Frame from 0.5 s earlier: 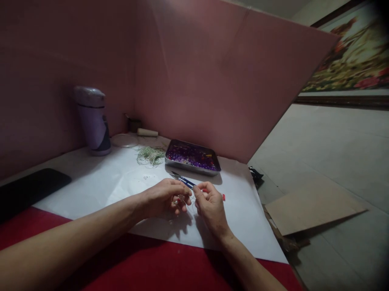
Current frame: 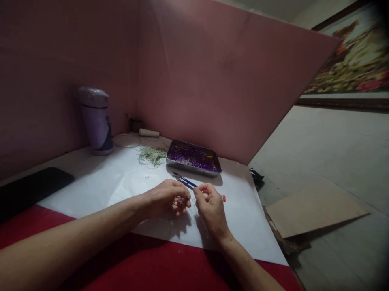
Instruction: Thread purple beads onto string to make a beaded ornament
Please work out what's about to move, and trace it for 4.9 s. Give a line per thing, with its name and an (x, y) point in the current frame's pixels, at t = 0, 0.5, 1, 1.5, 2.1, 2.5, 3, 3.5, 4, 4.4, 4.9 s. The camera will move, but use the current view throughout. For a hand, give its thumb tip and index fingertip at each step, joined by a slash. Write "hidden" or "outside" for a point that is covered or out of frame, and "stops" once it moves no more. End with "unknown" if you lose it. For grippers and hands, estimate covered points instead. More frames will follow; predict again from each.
string with red and clear beads: (179, 202) (179, 201) (183, 193) (182, 188) (184, 189) stops
left hand: (190, 198)/(190, 198) (189, 194)/(192, 199) (189, 191)/(187, 192) (181, 173)/(180, 179) (186, 172)/(184, 179) (185, 173)/(183, 179) (184, 173)/(182, 180) stops

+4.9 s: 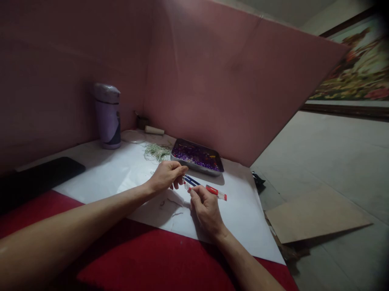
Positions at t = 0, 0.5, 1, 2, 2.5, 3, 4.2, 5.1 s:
string with red and clear beads: (187, 186) (189, 194) (187, 192) (176, 203) (178, 202) (178, 202) (175, 204) (180, 201)
left hand: (188, 167)/(184, 176) (187, 194)/(196, 188) (185, 194)/(191, 191) (193, 181)/(191, 187) (194, 185)/(192, 191) (196, 184)/(190, 188) (194, 185)/(191, 185) (195, 182)/(193, 178)
right hand: (192, 190)/(190, 197) (191, 191)/(189, 198) (192, 189)/(191, 196) (191, 185)/(187, 189) (196, 183)/(195, 190) (196, 184)/(194, 189) (197, 186)/(196, 190) (189, 192)/(190, 197)

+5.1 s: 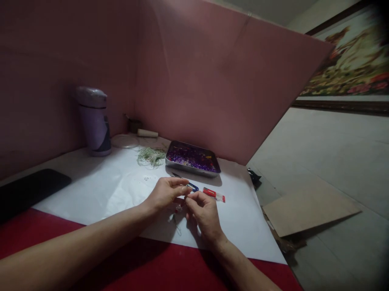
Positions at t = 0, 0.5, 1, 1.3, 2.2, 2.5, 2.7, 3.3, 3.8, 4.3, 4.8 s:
string with red and clear beads: (177, 209) (179, 210) (180, 208) (183, 205) (183, 207) (182, 208) (182, 208) (184, 208) (185, 208) (189, 207) (190, 207)
left hand: (192, 188)/(189, 183) (189, 193)/(187, 184) (186, 192)/(186, 184) (186, 192)/(184, 182) (184, 192)/(182, 184) (183, 193)/(182, 185) (182, 193)/(182, 185) (177, 183)/(177, 180) (175, 186)/(178, 183) (185, 182)/(187, 181) (186, 188)/(185, 193)
right hand: (186, 199)/(187, 204) (186, 197)/(187, 202) (187, 196)/(188, 202) (189, 195)/(192, 198) (190, 200)/(192, 200) (189, 201)/(190, 201) (188, 199)/(191, 200) (198, 188)/(200, 193) (204, 185)/(206, 184) (197, 187)/(197, 191) (192, 191)/(192, 198)

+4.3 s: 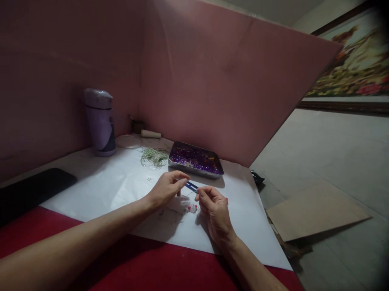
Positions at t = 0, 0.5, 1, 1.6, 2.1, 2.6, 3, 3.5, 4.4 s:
left hand: (188, 183)/(190, 182) (189, 189)/(188, 194) (191, 189)/(187, 194) (190, 187)/(187, 193) (186, 177)/(187, 181) (188, 157)/(189, 157) (197, 161)/(196, 158) (195, 160)/(193, 158) (204, 164)/(202, 163)
right hand: (200, 189)/(200, 192) (195, 193)/(195, 199) (197, 195)/(193, 188) (196, 193)/(196, 198) (199, 190)/(199, 195) (199, 189)/(199, 195) stops

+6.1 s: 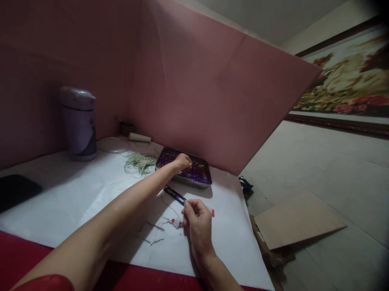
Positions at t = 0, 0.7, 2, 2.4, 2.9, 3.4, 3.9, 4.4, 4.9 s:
left hand: (195, 164)/(194, 164) (190, 161)/(189, 162) (174, 206)/(173, 204) (174, 205)/(173, 202) (175, 207)/(173, 204) (174, 207)/(172, 205) (175, 209)/(174, 206) (175, 208)/(175, 206) (174, 213)/(174, 208)
right hand: (185, 201)/(186, 206) (185, 201)/(185, 207) (177, 217)/(176, 224) (177, 217)/(177, 223) (176, 217)/(176, 224) (177, 218)/(177, 226) (176, 218)/(176, 225) (176, 219)/(176, 227) (174, 217)/(174, 212)

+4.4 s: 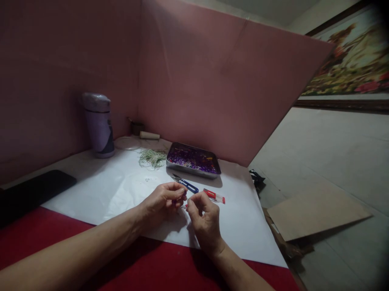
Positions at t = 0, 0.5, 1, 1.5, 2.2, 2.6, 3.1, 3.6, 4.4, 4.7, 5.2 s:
purple bead: (184, 194) (186, 196) (188, 196) (182, 208) (191, 217) hidden hidden hidden hidden hidden hidden
purple bead: hidden hidden hidden hidden hidden (180, 192) (184, 193) (184, 195) (186, 197) (187, 196) (182, 201)
left hand: (188, 192)/(188, 191) (187, 197)/(187, 193) (188, 190)/(184, 196) (188, 190)/(184, 196) (184, 187)/(182, 192) (183, 182)/(183, 189) (186, 191)/(186, 189) (187, 193)/(185, 193) (188, 198)/(186, 193) (186, 189)/(187, 195) (184, 189)/(181, 195)
right hand: (190, 202)/(190, 208) (187, 200)/(187, 196) (188, 199)/(188, 196) (185, 199)/(184, 192) (195, 195)/(195, 198) (188, 202)/(188, 206) (189, 201)/(189, 206) (189, 202)/(190, 207) (186, 203)/(187, 197) (186, 200)/(186, 197) (185, 201)/(186, 194)

